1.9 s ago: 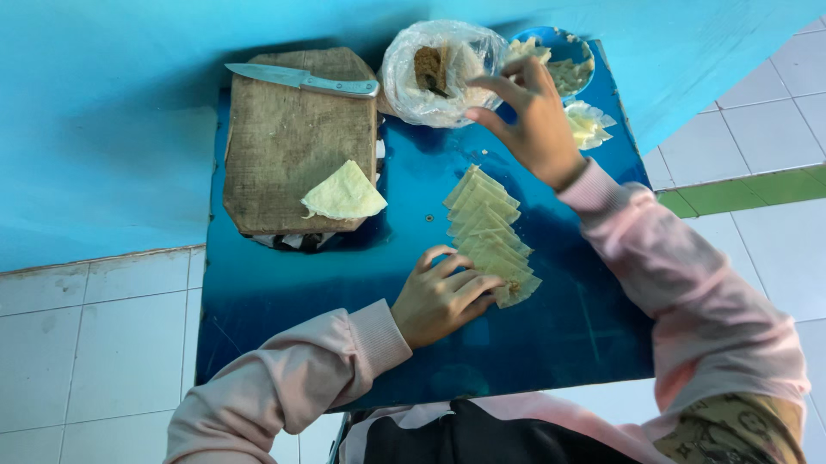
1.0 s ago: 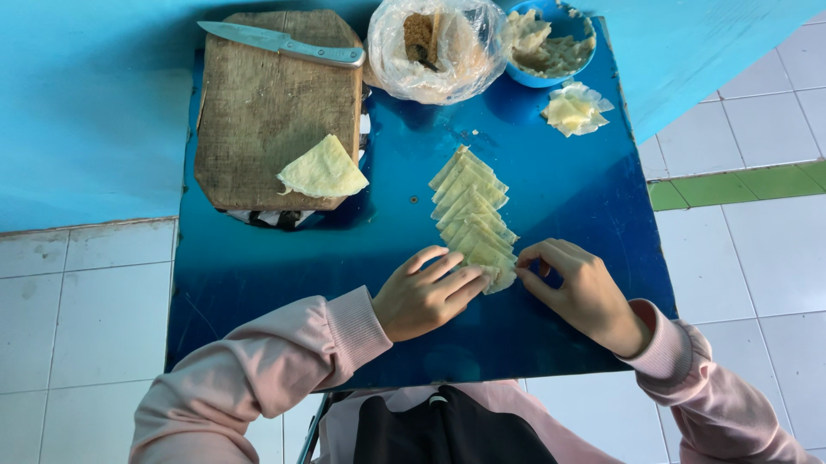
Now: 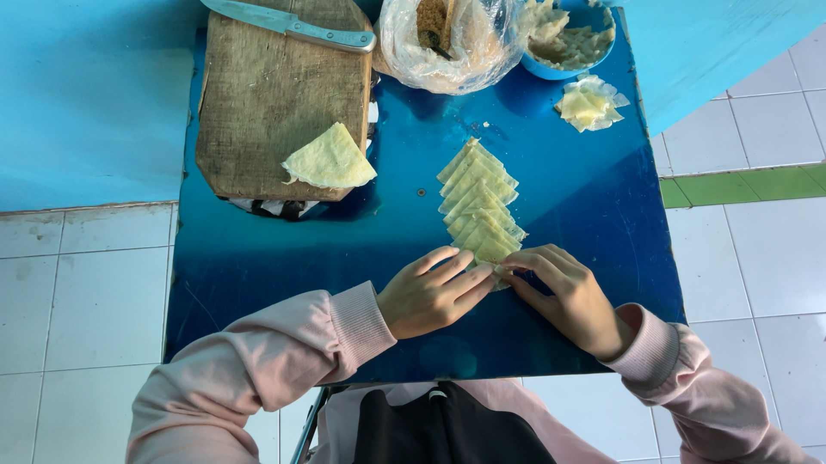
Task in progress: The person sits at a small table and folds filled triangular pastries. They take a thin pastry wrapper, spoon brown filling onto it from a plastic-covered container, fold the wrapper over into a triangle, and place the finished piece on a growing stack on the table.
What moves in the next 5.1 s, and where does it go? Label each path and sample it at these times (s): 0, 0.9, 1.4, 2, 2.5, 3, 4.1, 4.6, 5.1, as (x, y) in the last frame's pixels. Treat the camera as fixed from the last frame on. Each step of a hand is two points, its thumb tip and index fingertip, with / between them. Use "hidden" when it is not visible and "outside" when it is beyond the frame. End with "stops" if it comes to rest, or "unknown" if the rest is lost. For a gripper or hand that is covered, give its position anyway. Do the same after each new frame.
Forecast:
thin yellow pastry wrapper: (497, 272) (497, 272) (496, 266) (493, 264) (493, 263) (492, 261) stops
left hand: (479, 292)/(491, 277) (476, 295)/(487, 275) (493, 292)/(487, 273) (488, 276)/(483, 255) (483, 276)/(475, 266) (482, 274)/(477, 266) (486, 273)/(481, 265) (489, 269)/(481, 261) (495, 267)/(477, 258)
right hand: (508, 285)/(508, 261) (526, 295)/(507, 280) (515, 280)/(510, 265) (509, 276)/(513, 256) (511, 271)/(503, 258) (516, 277)/(502, 261) (513, 272)/(498, 260) (506, 262)/(499, 254) (511, 260)/(507, 250)

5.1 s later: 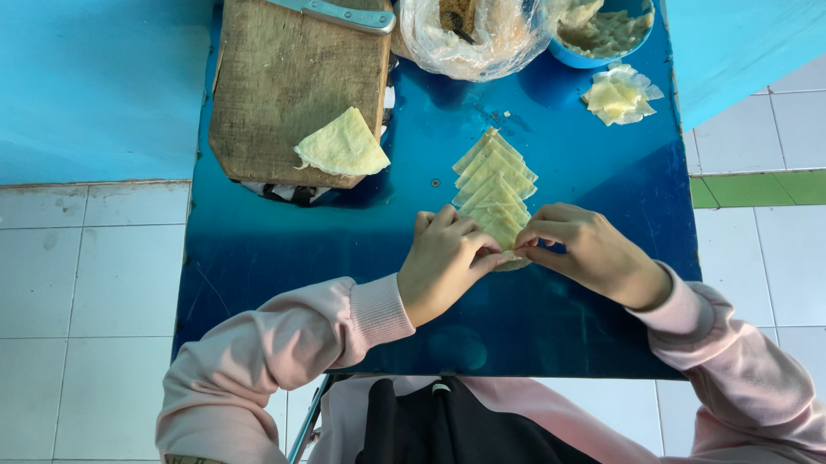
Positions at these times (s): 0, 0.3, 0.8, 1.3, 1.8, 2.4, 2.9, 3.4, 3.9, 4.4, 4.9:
thin yellow pastry wrapper: (507, 251) (505, 250) (505, 250) (506, 247) (507, 247) (502, 243) (500, 238) (501, 231) (499, 214) (642, 247) (552, 350)
left hand: (507, 264)/(489, 253) (504, 264)/(487, 252) (499, 263)/(490, 257) (502, 261)/(491, 256) (502, 258)/(491, 250) (498, 256)/(488, 244) (495, 249)/(489, 232) (493, 238)/(489, 225) (482, 245)/(492, 206) (462, 227)/(482, 199) (444, 207)/(467, 187)
right hand: (524, 257)/(521, 246) (525, 269)/(514, 250) (521, 268)/(511, 252) (522, 258)/(509, 245) (525, 252)/(510, 240) (518, 258)/(507, 243) (516, 255)/(505, 239) (518, 243)/(503, 230) (508, 232)/(505, 211) (661, 275)/(658, 242) (554, 343)/(542, 335)

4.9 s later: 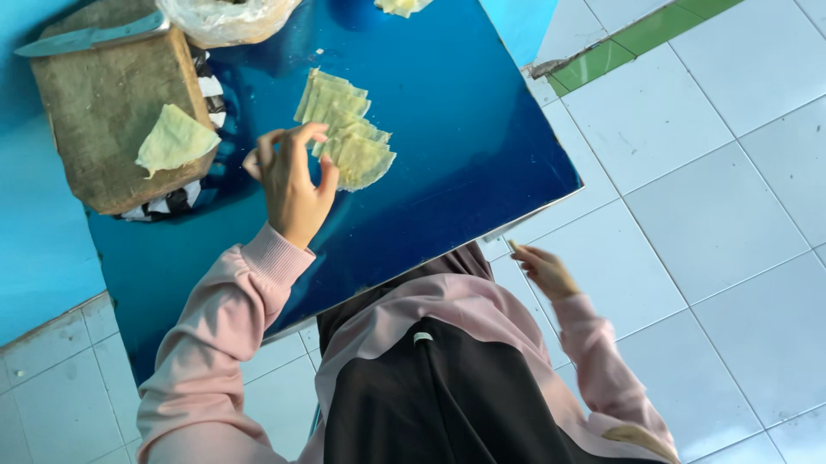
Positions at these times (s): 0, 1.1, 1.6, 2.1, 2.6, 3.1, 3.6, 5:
left hand: (323, 157)/(323, 128) (334, 203)/(328, 180) (359, 190)/(359, 181) (382, 193)/(381, 182) (393, 202)/(395, 185) (389, 200)/(394, 192) (393, 204)/(391, 194) (385, 194)/(382, 186)
right hand: (510, 239)/(501, 238) (475, 241)/(479, 238) (517, 199)/(487, 192) outside (297, 15)/(307, 1) outside outside outside

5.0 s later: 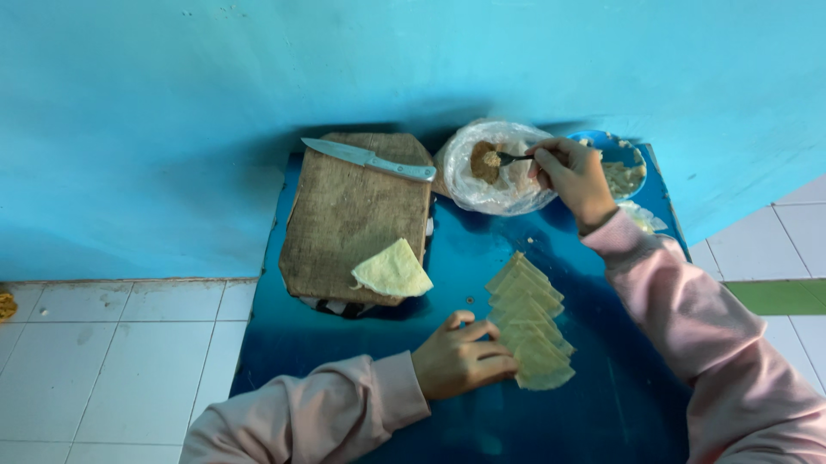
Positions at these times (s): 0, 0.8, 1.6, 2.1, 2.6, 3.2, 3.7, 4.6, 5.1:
small dark spoon: (508, 159) (544, 339) (545, 342) (550, 345) (548, 346) (546, 346) (555, 334) (563, 346) (534, 187)
left hand: (510, 377)/(512, 370) (509, 359)/(502, 353) (513, 353)/(505, 347) (510, 357)/(501, 350) (510, 359)/(502, 352) (511, 359)/(504, 354) (511, 359)/(504, 355) (513, 360)/(506, 354) (519, 358)/(515, 349)
right hand: (536, 149)/(526, 150) (581, 345)/(566, 335) (586, 364)/(566, 342) (590, 368)/(570, 345) (587, 369)/(569, 350) (591, 372)/(568, 352) (592, 355)/(577, 335) (602, 345)/(584, 339) (558, 197)/(568, 189)

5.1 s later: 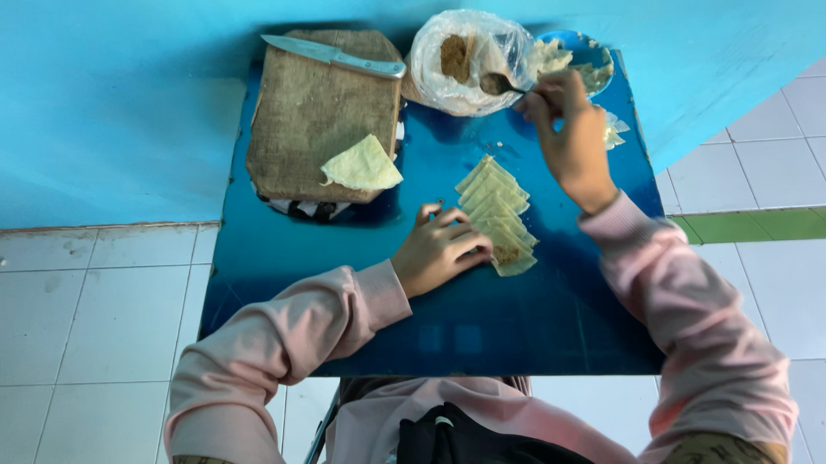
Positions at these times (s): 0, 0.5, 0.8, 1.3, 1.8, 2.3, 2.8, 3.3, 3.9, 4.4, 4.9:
left hand: (489, 260)/(485, 251) (491, 266)/(489, 255) (491, 267)/(498, 246) (488, 274)/(495, 264) (486, 278)/(491, 267) (481, 281)/(489, 268) (483, 282)/(500, 266) (482, 284)/(496, 270) (475, 284)/(488, 272) (496, 277)/(490, 268) (494, 271)/(491, 264)
right hand: (529, 96)/(539, 87) (525, 178)/(523, 170) (535, 276)/(544, 261) (530, 272)/(538, 260) (517, 273)/(519, 259) (519, 280)/(515, 264) (521, 281)/(515, 265) (542, 289)/(518, 268) (529, 294)/(514, 279) (518, 273)/(516, 258) (522, 276)/(514, 262)

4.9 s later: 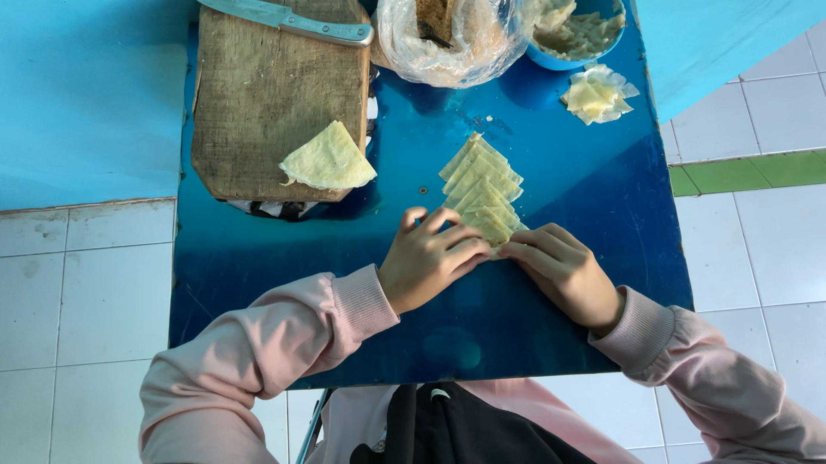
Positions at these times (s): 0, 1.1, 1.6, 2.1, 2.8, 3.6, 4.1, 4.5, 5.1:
thin yellow pastry wrapper: (496, 245) (496, 244) (496, 244) (492, 243) (497, 238) (492, 235) (495, 231) (494, 228) (491, 215)
left hand: (485, 259)/(481, 253) (482, 255)/(479, 247) (485, 250)/(480, 238) (484, 258)/(478, 244) (485, 251)/(474, 246) (484, 241)/(474, 234) (492, 246)/(483, 234) (487, 240)/(484, 223) (481, 230)/(477, 220)
right hand: (515, 263)/(506, 249) (512, 251)/(505, 238) (509, 247)/(516, 237) (519, 260)/(508, 242) (516, 235)/(511, 232) (514, 245)/(508, 233) (512, 246)/(502, 229) (509, 246)/(500, 227) (510, 231)/(495, 210)

